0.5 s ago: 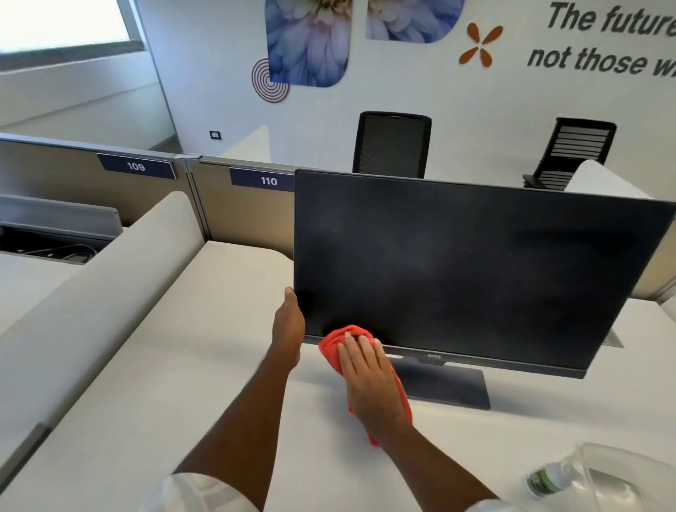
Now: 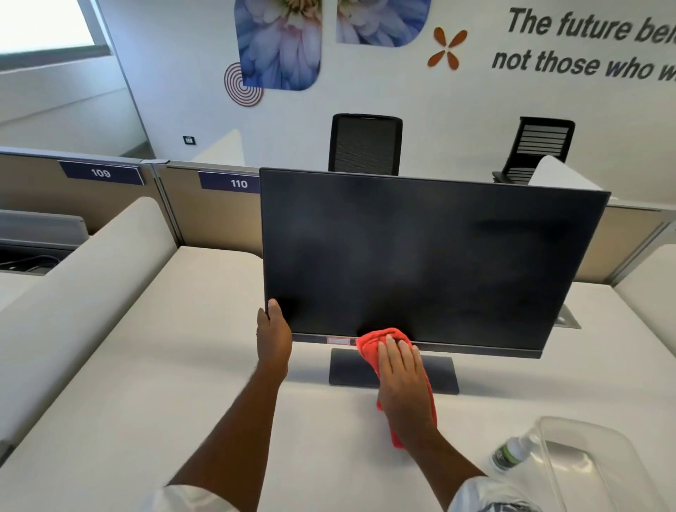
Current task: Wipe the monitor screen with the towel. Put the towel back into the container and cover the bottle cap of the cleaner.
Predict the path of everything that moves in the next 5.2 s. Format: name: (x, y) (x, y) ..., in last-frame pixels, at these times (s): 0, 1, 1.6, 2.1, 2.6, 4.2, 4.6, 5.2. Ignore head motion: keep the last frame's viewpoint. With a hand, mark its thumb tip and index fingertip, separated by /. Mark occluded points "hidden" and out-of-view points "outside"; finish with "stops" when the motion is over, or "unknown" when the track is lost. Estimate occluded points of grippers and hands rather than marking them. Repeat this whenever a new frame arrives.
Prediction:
red towel: (393, 375) (414, 389) (437, 403) (447, 409) (466, 397) outside outside outside
left hand: (270, 303)/(267, 308) (369, 341)/(351, 341) (442, 356)/(444, 362) (441, 369)/(414, 355) (445, 357)/(440, 346) (596, 477)/(580, 472) unknown
right hand: (374, 397)/(384, 355) (398, 369)/(415, 344) (445, 351)/(432, 353) (441, 377)/(434, 378) (479, 386)/(467, 362) (629, 508)/(602, 446) (601, 477)/(581, 465) (590, 473)/(572, 462)

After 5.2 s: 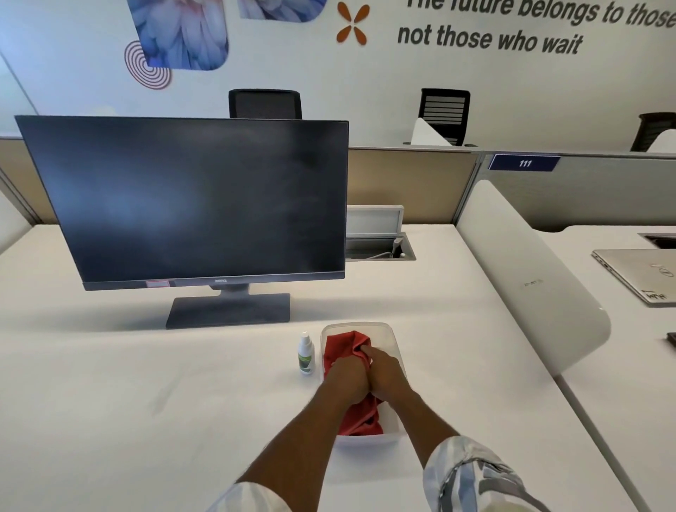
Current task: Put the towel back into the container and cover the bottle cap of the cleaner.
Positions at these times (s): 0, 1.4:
small white cleaner bottle with green label: (306, 356) (323, 303)
left hand: (361, 366)/(357, 363) (320, 295)/(327, 290)
right hand: (362, 358)/(358, 355) (329, 284)/(326, 281)

